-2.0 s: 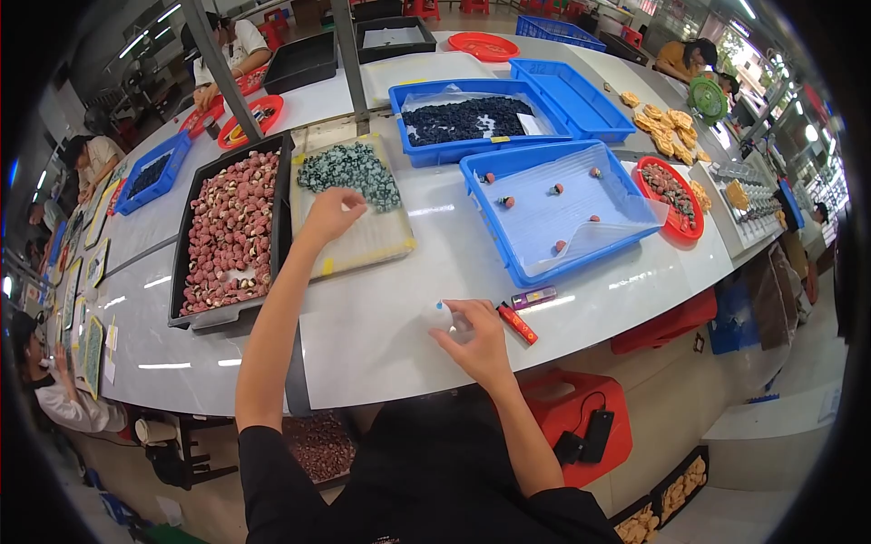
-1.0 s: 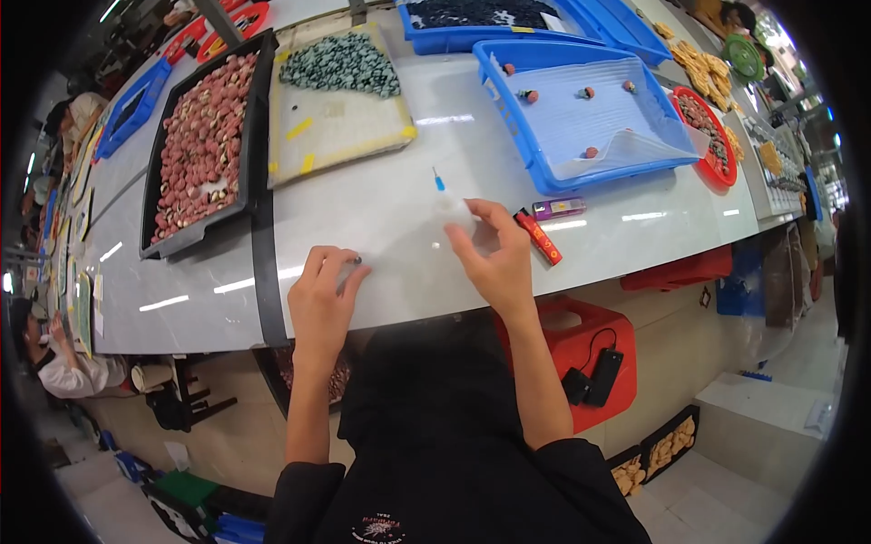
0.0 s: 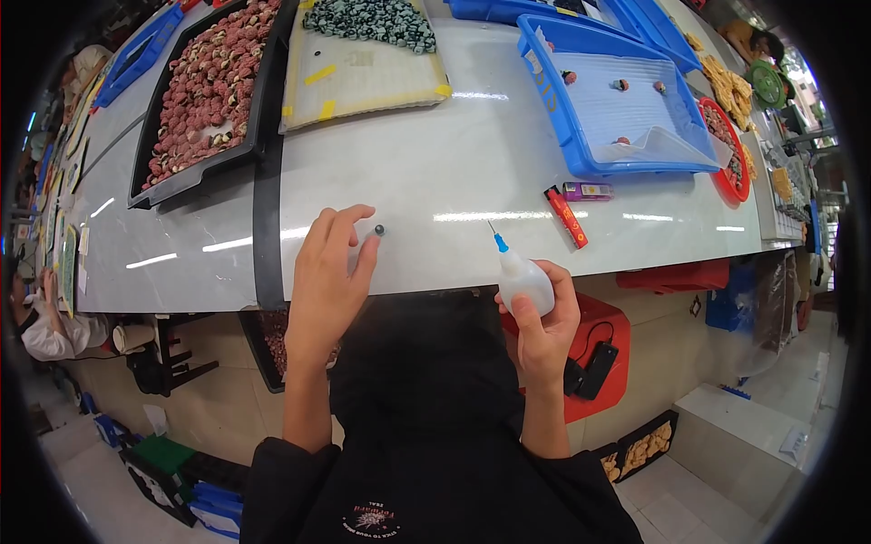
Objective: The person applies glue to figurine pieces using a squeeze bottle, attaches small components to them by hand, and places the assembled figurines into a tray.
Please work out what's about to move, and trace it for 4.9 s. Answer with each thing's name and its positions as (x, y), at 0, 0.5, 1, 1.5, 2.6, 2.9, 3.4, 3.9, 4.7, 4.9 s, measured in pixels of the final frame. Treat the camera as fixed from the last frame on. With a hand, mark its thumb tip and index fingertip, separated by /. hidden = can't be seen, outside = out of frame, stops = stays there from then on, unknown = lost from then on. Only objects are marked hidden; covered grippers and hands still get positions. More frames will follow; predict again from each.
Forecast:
white squeeze glue bottle with blue nozzle: (524, 283) (527, 285) (493, 302) (487, 309) (517, 320) (508, 311) (496, 316) (500, 314) (457, 171) (463, 177)
pink and cream figurine head: hidden (340, 245) (347, 271) (373, 283) (387, 310) (383, 309) (383, 310) (384, 309) (360, 259) (364, 252)
left hand: (364, 236)/(366, 221) (356, 246)/(361, 230) (352, 276)/(357, 242) (376, 286)/(388, 257) (392, 309)/(398, 269) (391, 308)/(404, 275) (382, 306)/(402, 279) (380, 300)/(402, 278) (311, 255)/(342, 232) (308, 247)/(337, 226)
right hand: (517, 298)/(528, 267) (518, 296)/(532, 266) (485, 325)/(500, 281) (483, 332)/(494, 286) (479, 347)/(554, 268) (474, 355)/(544, 260) (458, 358)/(523, 255) (464, 358)/(530, 256) (456, 193)/(487, 157) (471, 207)/(513, 171)

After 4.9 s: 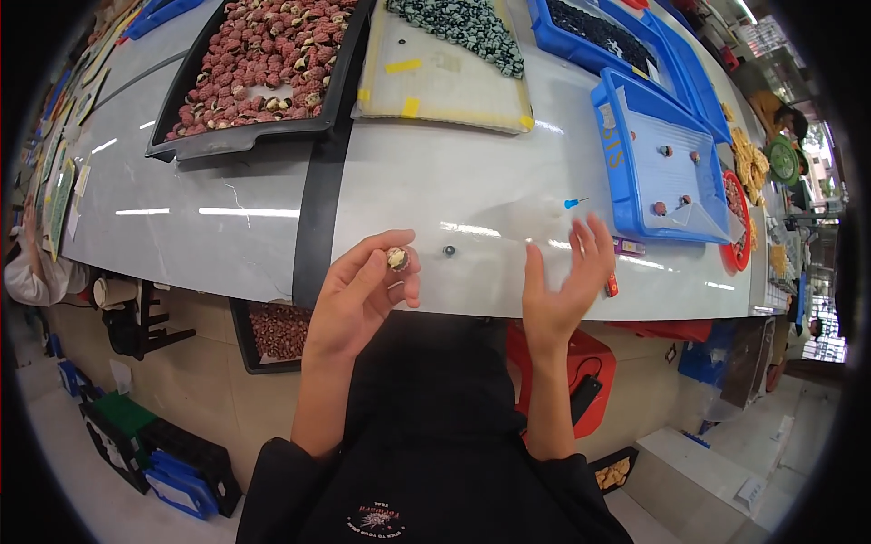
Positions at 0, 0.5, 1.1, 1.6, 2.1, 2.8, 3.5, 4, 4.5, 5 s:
pink and cream figurine head: (397, 257) (401, 256) (442, 321) (453, 349) (459, 367) (604, 171) (657, 124) stops
small teal figurine body: (449, 250) (458, 255) (500, 335) (503, 354) (497, 370) (605, 180) (652, 124) stops
left hand: (375, 253)/(409, 237) (385, 257)/(415, 237) (477, 333)/(495, 307) (503, 372)/(511, 335) (513, 388)/(517, 350) (305, 125)/(306, 101) (272, 102)/(268, 96) (272, 101)/(270, 97) (269, 107)/(264, 105) (268, 104)/(261, 104)
right hand: (536, 246)/(586, 224) (461, 265)/(467, 245) (507, 340)/(523, 329) (520, 363)/(534, 358) (515, 374)/(529, 372) (658, 249)/(640, 215) (490, 391)/(486, 390) (491, 431)/(471, 436) (524, 430)/(513, 416) (618, 126)/(611, 118)

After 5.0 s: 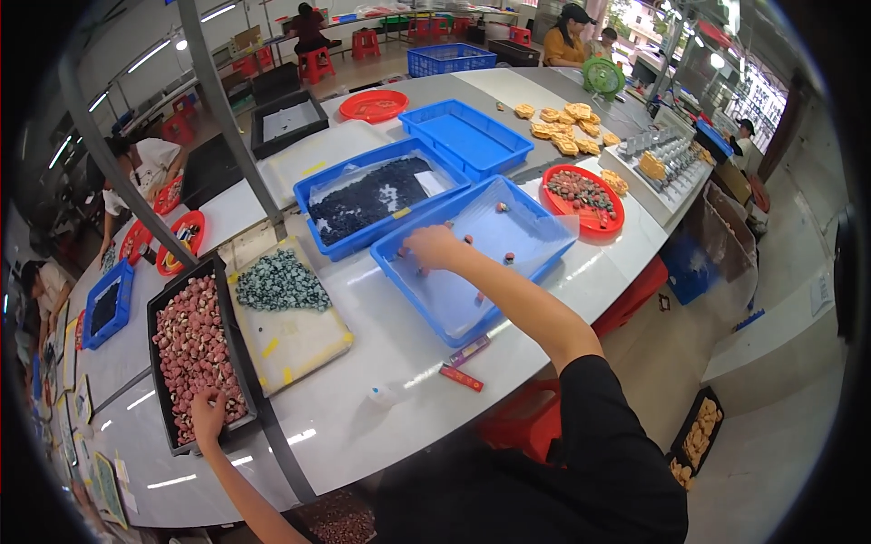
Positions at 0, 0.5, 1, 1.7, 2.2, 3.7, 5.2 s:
white squeeze glue bottle with blue nozzle: (385, 396) (385, 396) (385, 396) (385, 396) (385, 396) (385, 396) (415, 385)
left hand: (220, 396)/(216, 396) (223, 394)/(221, 395) (221, 396)/(219, 397) (223, 396)/(221, 398) (220, 396)/(217, 398) (227, 405)/(226, 395) (271, 305)/(272, 302)
right hand: (420, 260)/(414, 257) (402, 257)/(399, 250) (411, 256)/(413, 245) (410, 258)/(403, 259) (399, 254)/(397, 246) (424, 285)/(415, 269) (415, 395)/(416, 377)

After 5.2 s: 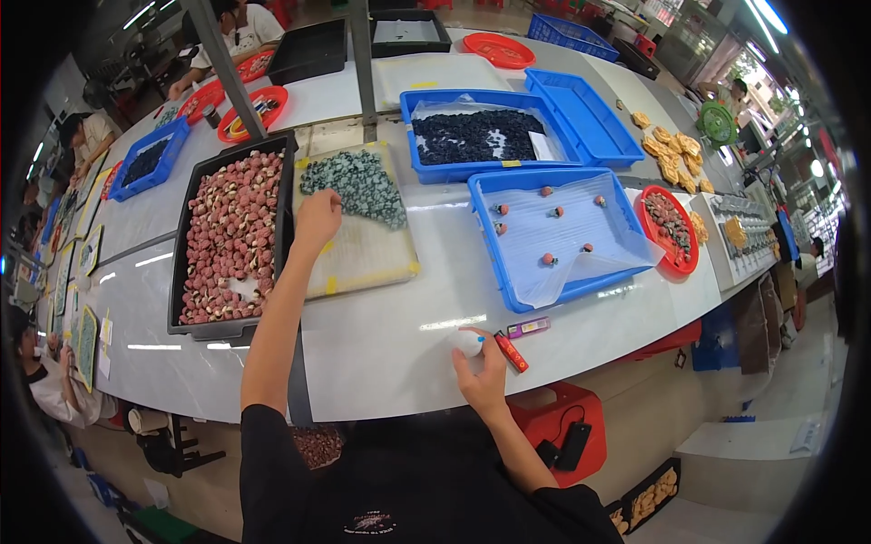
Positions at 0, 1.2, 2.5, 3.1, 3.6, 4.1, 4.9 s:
white squeeze glue bottle with blue nozzle: (467, 343) (478, 352) (449, 401) (448, 401) (451, 402) (472, 392) hidden
pink and cream figurine head: hidden hidden (390, 365) (387, 368) (391, 371) (410, 382) (412, 391)
left hand: (335, 205)/(337, 202) (358, 372)/(368, 350) (388, 377)/(395, 355) (385, 377)/(389, 357) (387, 381)/(392, 361) (403, 388)/(407, 377) (408, 402)/(412, 381)
right hand: (459, 352)/(467, 334) (471, 363)/(481, 345) (443, 416)/(448, 384) (441, 416)/(445, 382) (444, 417)/(449, 384) (454, 403)/(484, 361) unknown

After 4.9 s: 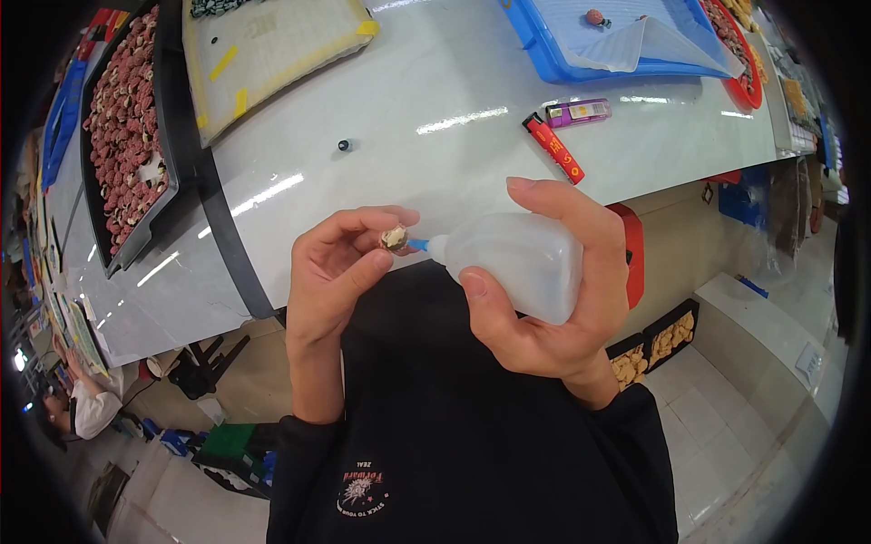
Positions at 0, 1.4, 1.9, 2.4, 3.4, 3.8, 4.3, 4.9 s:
pink and cream figurine head: (393, 239) (345, 222) (334, 217) (321, 223) (362, 233) (373, 265) (377, 272) (380, 258)
small teal figurine body: (344, 146) (344, 146) (344, 146) (367, 163) (361, 241) (376, 266) (384, 274) (390, 278)
left hand: (388, 262)/(392, 219) (338, 238)/(341, 212) (321, 229)/(327, 208) (310, 238)/(315, 212) (353, 251)/(357, 208) (369, 290)/(368, 247) (374, 298)/(370, 253) (369, 269)/(384, 232)

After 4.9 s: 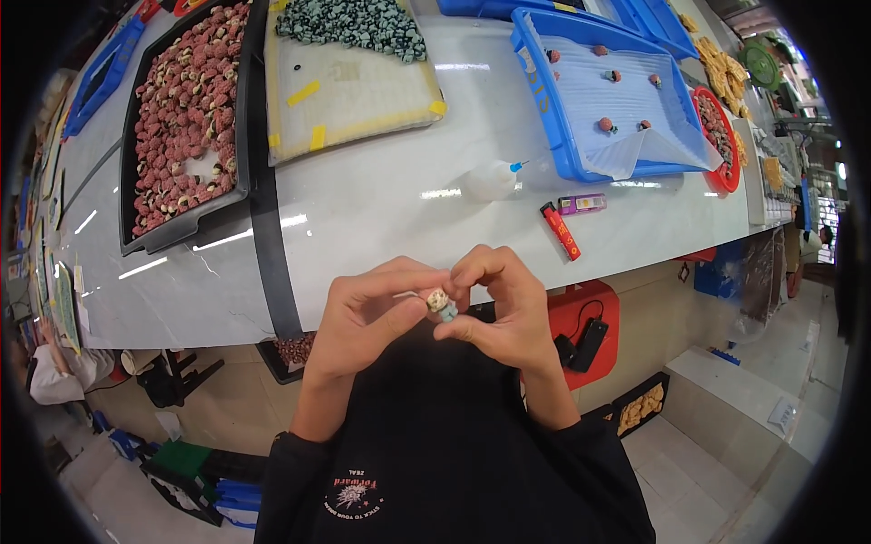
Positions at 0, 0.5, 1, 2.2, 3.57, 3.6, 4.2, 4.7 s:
pink and cream figurine head: (435, 298) (434, 317) (442, 324) (635, 138) hidden hidden (647, 129) (647, 129)
small teal figurine body: (446, 313) (442, 337) (448, 343) (632, 144) hidden hidden hidden hidden
left hand: (427, 305)/(445, 278) (418, 324)/(414, 272) (428, 330)/(423, 292) outside outside outside outside outside
right hand: (433, 334)/(462, 284) (424, 364)/(406, 298) (432, 365)/(429, 308) (624, 154)/(635, 147) (608, 161)/(630, 155) (606, 161)/(628, 153) (604, 153)/(623, 155) (604, 157)/(626, 145)

